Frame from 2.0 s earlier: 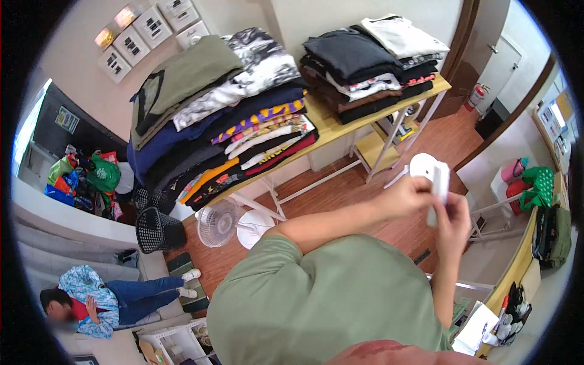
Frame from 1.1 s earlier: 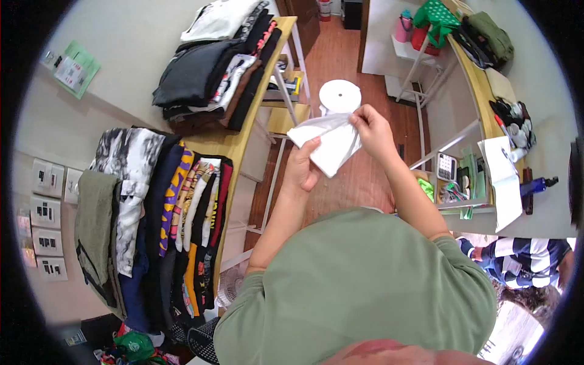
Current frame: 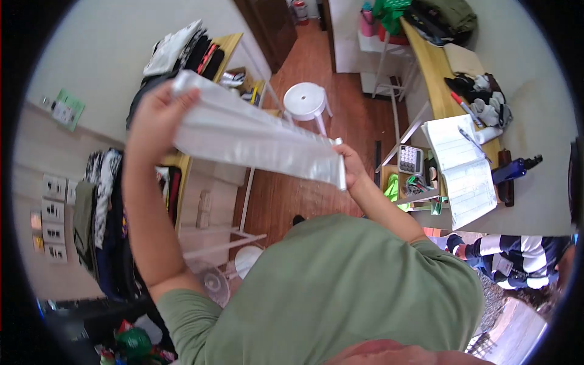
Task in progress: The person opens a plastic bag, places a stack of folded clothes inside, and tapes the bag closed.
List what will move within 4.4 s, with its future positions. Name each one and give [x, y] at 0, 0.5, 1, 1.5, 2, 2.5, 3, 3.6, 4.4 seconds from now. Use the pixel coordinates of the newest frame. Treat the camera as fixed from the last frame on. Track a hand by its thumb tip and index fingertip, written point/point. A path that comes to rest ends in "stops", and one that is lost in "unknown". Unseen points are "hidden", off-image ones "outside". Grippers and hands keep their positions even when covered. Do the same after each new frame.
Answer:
clear plastic bag: [251, 137] [190, 163] [191, 176] [184, 178] [179, 180] [161, 251] [232, 210] [196, 163] [213, 144]
folded bundle of plastic bags: [340, 166] [334, 164] [331, 152] [316, 150] [318, 136] [362, 148] [474, 79] hidden hidden
clothes stack with dark gray top: [155, 100] [155, 100] [155, 100] [155, 100] [155, 100] [155, 100] [155, 100] [161, 110] [176, 115]
left hand: [197, 91]/[201, 93] [53, 156]/[54, 160] [61, 207]/[59, 211] [60, 218]/[61, 220] [53, 227]/[55, 221] [143, 230]/[146, 225] [222, 188]/[218, 185] [142, 151]/[156, 146] [167, 139]/[176, 134]
right hand: [332, 148]/[318, 140] [328, 155]/[320, 144] [324, 141]/[318, 131] [311, 139]/[308, 127] [314, 136]/[313, 127] [366, 158]/[367, 152] [473, 87]/[483, 83] [192, 83]/[206, 90] [181, 83]/[190, 99]

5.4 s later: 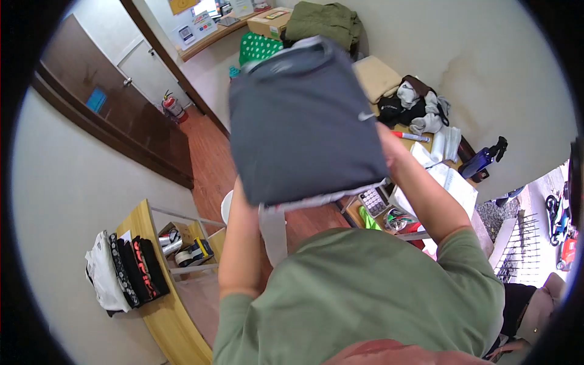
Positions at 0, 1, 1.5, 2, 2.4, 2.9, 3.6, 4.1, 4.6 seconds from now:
clear plastic bag: [273, 233] [278, 118] [243, 214] [252, 356] outside outside outside outside outside
clothes stack with dark gray top: [306, 128] [367, 81] [367, 100] stops
left hand: [270, 127]/[280, 123] [263, 83]/[263, 87] [220, 213]/[212, 210] [244, 358]/[247, 356] outside outside outside outside outside
right hand: [350, 126]/[339, 122] [352, 59]/[359, 47] [232, 202]/[230, 193] [251, 361]/[239, 359] outside outside outside outside outside

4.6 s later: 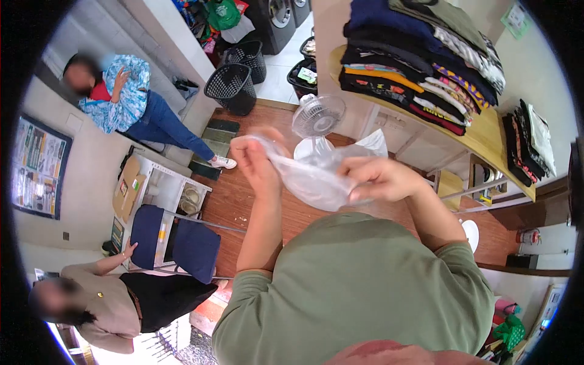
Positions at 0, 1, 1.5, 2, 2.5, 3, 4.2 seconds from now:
clear plastic bag: [315, 178] [238, 164] [218, 149] [206, 103] [233, 80] [273, 84] [259, 45]
left hand: [267, 141]/[265, 144] [184, 135]/[181, 139] [255, 130]/[247, 116] [204, 94]/[199, 90] [194, 55]/[203, 59] [207, 54]/[224, 58] [259, 8]/[265, 11]
right hand: [349, 196]/[348, 190] [297, 154]/[307, 154] [258, 118]/[263, 118] [233, 83]/[233, 77] [301, 57]/[293, 61] [399, 88]/[367, 84] [311, 85]/[321, 80]

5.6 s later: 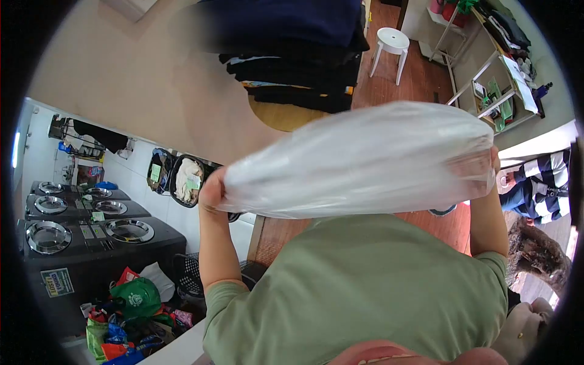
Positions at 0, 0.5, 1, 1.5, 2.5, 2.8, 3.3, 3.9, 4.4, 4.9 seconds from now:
clear plastic bag: [360, 162] [308, 165] [294, 144] [312, 172] [303, 136] [299, 134] [304, 123] [316, 84] [376, 59] [376, 37]
left hand: [213, 187]/[250, 166] [181, 134]/[205, 129] [225, 146]/[202, 127] [270, 130]/[276, 116] [254, 87]/[249, 74] [250, 70]/[253, 61] [250, 72]/[254, 63] [226, 85]/[218, 80] [337, 19]/[304, 28] outside
right hand: [489, 143]/[461, 123] [442, 226]/[440, 204] [417, 170]/[411, 159] [357, 174]/[369, 140] [355, 108]/[355, 106] [363, 83]/[362, 79] [359, 59]/[357, 55] [362, 63]/[364, 61] [371, 23]/[376, 21] outside

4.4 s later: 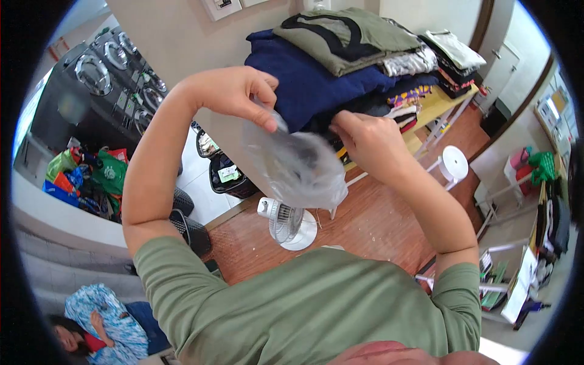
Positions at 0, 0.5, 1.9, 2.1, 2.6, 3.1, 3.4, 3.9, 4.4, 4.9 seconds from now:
clear plastic bag: [297, 166] [320, 147] [371, 133] [371, 130] [338, 153] [370, 98] [337, 73] [313, 109] [271, 109] [309, 58]
tall clothes stack with olive top: [342, 73] [342, 73] [342, 73] [342, 73] [342, 73] [342, 73] [342, 73] [342, 73] [340, 101] [356, 95]
left hand: [276, 116]/[253, 111] [268, 75]/[271, 68] [358, 87]/[344, 86] [353, 77]/[352, 82] [288, 37]/[276, 40] [353, 53]/[340, 54] [355, 88]/[351, 92] [360, 135]/[355, 141] [327, 155]/[317, 163] [335, 134]/[324, 130]
right hand: [334, 133]/[345, 132] [360, 34]/[322, 16] [332, 74]/[290, 75] [324, 66]/[296, 65] [374, 66]/[318, 33] [358, 63]/[314, 38] [380, 57]/[324, 46] [375, 8]/[359, 13] [376, 71]/[368, 79] [332, 22]/[320, 29]

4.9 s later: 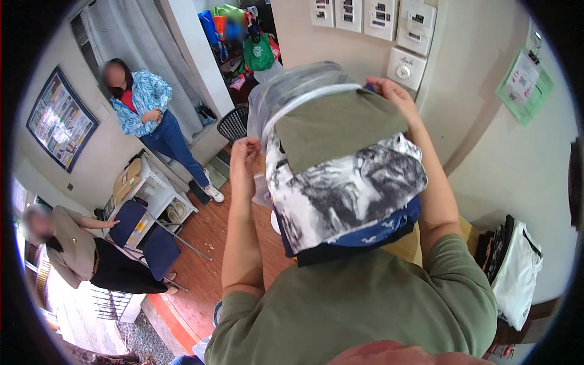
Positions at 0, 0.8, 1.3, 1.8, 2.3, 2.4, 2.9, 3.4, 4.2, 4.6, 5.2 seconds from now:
clear plastic bag: [294, 91] [307, 91] [299, 92] [296, 94] [303, 96] [301, 96] [300, 92] [332, 142] [337, 149] [340, 159] [348, 170]
left hand: [247, 143]/[256, 139] [382, 151]/[357, 127] [267, 161]/[262, 149] [277, 162]/[272, 162] [279, 163]/[275, 163] [285, 171]/[282, 169] [265, 146]/[267, 143] [286, 224]/[292, 222] [298, 210]/[299, 202] [292, 234]/[293, 225] [296, 241]/[288, 220]
right hand: [380, 86]/[368, 85] [372, 111]/[375, 108] [379, 122]/[379, 116] [387, 145]/[388, 136] [394, 154]/[394, 148] [394, 152]/[394, 147] [394, 112]/[395, 116] [426, 237]/[438, 225] [389, 190]/[390, 181] [406, 249]/[404, 235] [411, 217]/[418, 202]

